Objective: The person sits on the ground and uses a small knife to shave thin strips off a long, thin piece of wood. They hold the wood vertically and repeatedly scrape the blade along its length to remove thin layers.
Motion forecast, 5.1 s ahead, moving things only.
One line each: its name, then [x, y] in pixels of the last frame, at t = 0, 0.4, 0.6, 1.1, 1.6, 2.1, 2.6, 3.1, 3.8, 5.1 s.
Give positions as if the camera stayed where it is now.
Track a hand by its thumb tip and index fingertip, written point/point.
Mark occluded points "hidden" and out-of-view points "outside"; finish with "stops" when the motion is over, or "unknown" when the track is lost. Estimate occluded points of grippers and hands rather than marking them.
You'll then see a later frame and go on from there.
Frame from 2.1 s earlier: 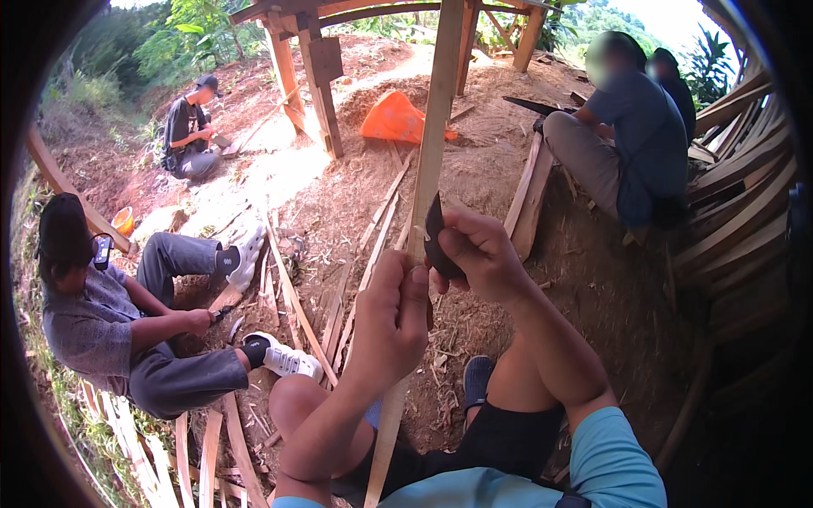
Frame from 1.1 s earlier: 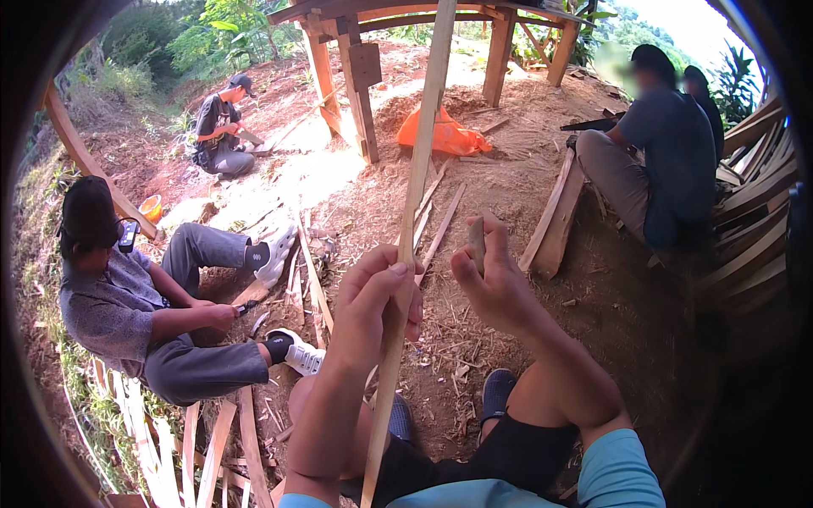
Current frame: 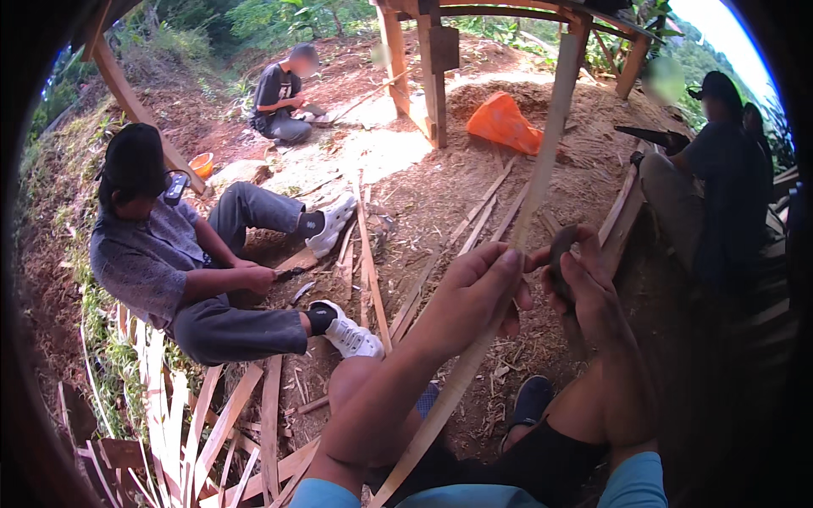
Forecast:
long thin wooden strip: [516, 251] [521, 255] [518, 257] [528, 255] [540, 263] [528, 256] [542, 262] [548, 263] [547, 269] [547, 271]
small knife: [563, 269] [555, 270] [552, 278] [550, 265] [563, 257] [550, 270] [566, 247] [599, 249] [575, 257] [595, 257]
left hand: [513, 251]/[529, 266] [514, 258]/[527, 269] [507, 260]/[521, 271] [521, 268]/[532, 280] [526, 274]/[541, 288] [521, 266]/[535, 278] [531, 274]/[545, 290] [542, 279]/[553, 291] [547, 282]/[554, 294] [549, 293]/[553, 294]
right hand: [565, 251]/[558, 237] [546, 278]/[551, 262] [543, 285]/[548, 270] [550, 278]/[554, 263] [559, 270]/[567, 258] [550, 282]/[556, 271] [560, 264]/[572, 250] [594, 259]/[590, 249] [571, 265]/[574, 256] [569, 261]/[565, 267]

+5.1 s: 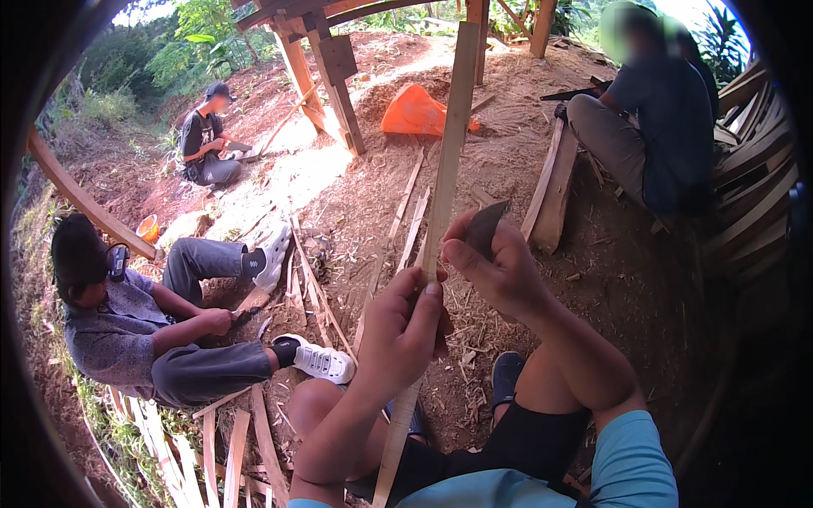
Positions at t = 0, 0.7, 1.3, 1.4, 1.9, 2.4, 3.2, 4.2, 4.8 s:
long thin wooden strip: [429, 263] [391, 259] [387, 259] [390, 258] [394, 258] [400, 259] [385, 265] [398, 252] [393, 243]
small knife: [480, 234] [453, 266] [423, 262] [425, 258] [421, 258] [421, 250] [411, 271] [413, 206] [442, 258]
left hand: [435, 285]/[446, 283] [379, 265]/[390, 258] [379, 260]/[389, 256] [380, 258]/[390, 255] [388, 263]/[395, 262] [394, 265]/[403, 264] [381, 284]/[390, 277] [394, 263]/[402, 261] [387, 249]/[389, 237]
right hand: [448, 247]/[451, 252] [435, 271]/[437, 254] [428, 273]/[416, 256] [429, 269]/[419, 250] [430, 267]/[427, 253] [428, 261]/[428, 246] [420, 272]/[416, 259] [426, 225]/[420, 206] [426, 273]/[439, 249]

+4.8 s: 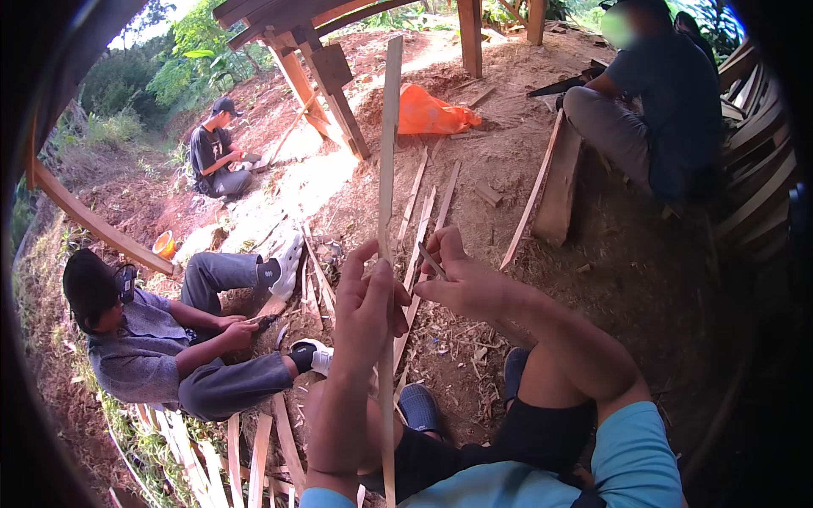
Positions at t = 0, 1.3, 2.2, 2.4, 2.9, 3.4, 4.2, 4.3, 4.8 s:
long thin wooden strip: [385, 254] [411, 259] [418, 263] [419, 261] [413, 261] [421, 267] [416, 282] [400, 280] [400, 271]
small knife: [434, 264] [434, 257] [433, 258] [454, 237] [445, 245] [444, 253] [459, 251] [451, 247] [432, 250]
left hand: [379, 261]/[382, 248] [411, 279]/[424, 293] [426, 283]/[425, 297] [427, 283]/[428, 294] [430, 289]/[428, 287] [428, 296]/[428, 288] [416, 295]/[434, 293] [407, 286]/[425, 285] [398, 278]/[415, 299]
right hand: [419, 280]/[432, 255] [429, 262]/[439, 250] [433, 259]/[436, 265] [444, 248]/[447, 251] [432, 265]/[434, 267] [426, 266]/[425, 268] [437, 266]/[438, 261] [440, 258]/[438, 251] [438, 258]/[442, 252]

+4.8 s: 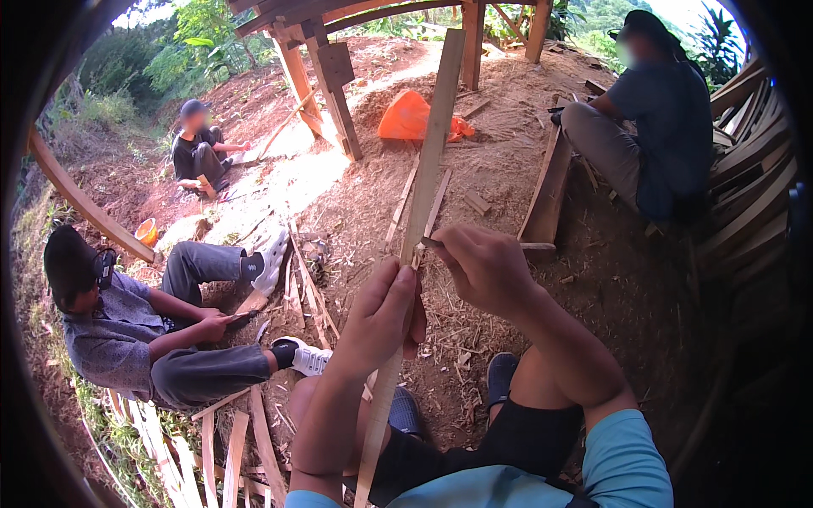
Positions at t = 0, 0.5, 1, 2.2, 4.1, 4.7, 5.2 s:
small knife: [437, 244] [432, 251] [431, 257] [430, 264] [433, 250] stops
left hand: [405, 268]/[420, 290] [402, 270]/[413, 271] [400, 272]/[419, 281] [418, 278]/[420, 291] [410, 267]/[424, 281] stops
right hand: [442, 251]/[447, 246] [438, 257]/[445, 253] [434, 263]/[442, 258] [434, 275]/[441, 265] [431, 259]/[445, 256] [432, 257]/[445, 253] [432, 259]/[448, 261]

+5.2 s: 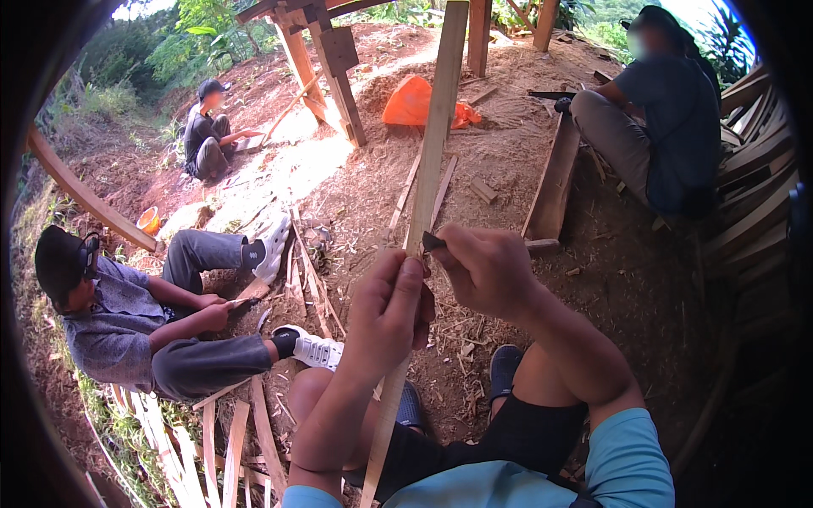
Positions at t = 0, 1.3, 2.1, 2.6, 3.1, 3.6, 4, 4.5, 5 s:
long thin wooden strip: [415, 251] [453, 257] [425, 255] [422, 253] [422, 252] [398, 247] [384, 246] [423, 250] [439, 269]
small knife: [437, 243] [475, 255] [447, 248] [492, 219] [462, 240] [449, 277] [449, 253] [452, 228] [480, 221]
left hand: [413, 260]/[428, 273] [441, 275]/[467, 276] [421, 276]/[440, 274] [424, 271]/[430, 265] [429, 278]/[430, 269] [407, 251]/[418, 250] [395, 249]/[403, 245] [427, 266]/[421, 262] [453, 275]/[451, 288]
right hand: [437, 250]/[454, 253] [446, 248]/[456, 239] [436, 262]/[449, 254] [461, 234]/[476, 235] [433, 256]/[438, 260] [425, 278]/[445, 274] [423, 265]/[443, 256] [435, 237]/[444, 233] [454, 215]/[455, 220]

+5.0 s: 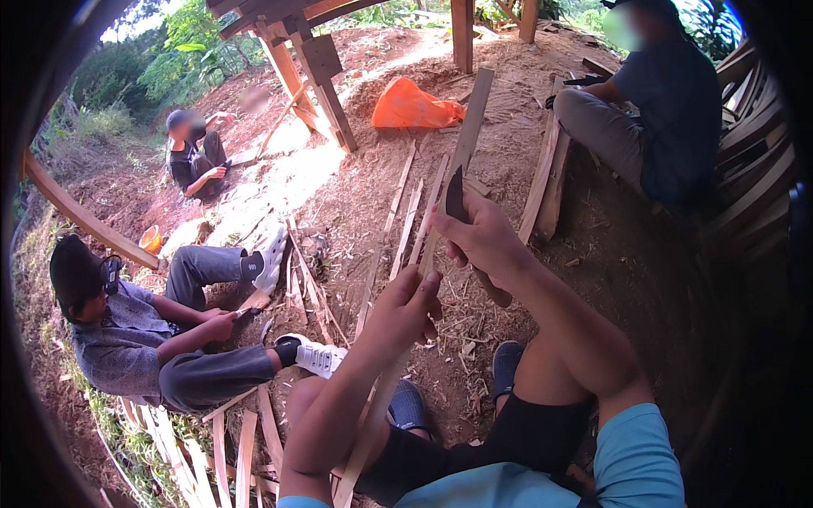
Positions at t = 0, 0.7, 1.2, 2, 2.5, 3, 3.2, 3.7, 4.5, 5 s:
long thin wooden strip: [424, 269] [419, 259] [380, 260] [370, 260] [375, 259] [378, 252] [385, 245] [396, 245] [396, 240] [393, 237]
small knife: [462, 218] [455, 202] [407, 248] [408, 251] [407, 257] [404, 247] [417, 247] stops
left hand: [438, 275]/[438, 288] [410, 260]/[434, 264] [379, 253]/[393, 246] [364, 255]/[374, 251] [368, 256]/[377, 247] [375, 254]/[385, 244] [378, 258]/[393, 253] [400, 258]/[399, 244] [404, 256]/[396, 247] [418, 258]/[398, 267]
right hand: [434, 214]/[438, 219] [435, 209]/[437, 215] [416, 255]/[399, 221] [410, 257]/[408, 245] [407, 263]/[412, 254] [409, 254]/[415, 247] [415, 256]/[417, 245] [426, 257]/[428, 242] [423, 255]/[425, 238] [417, 249]/[422, 235]

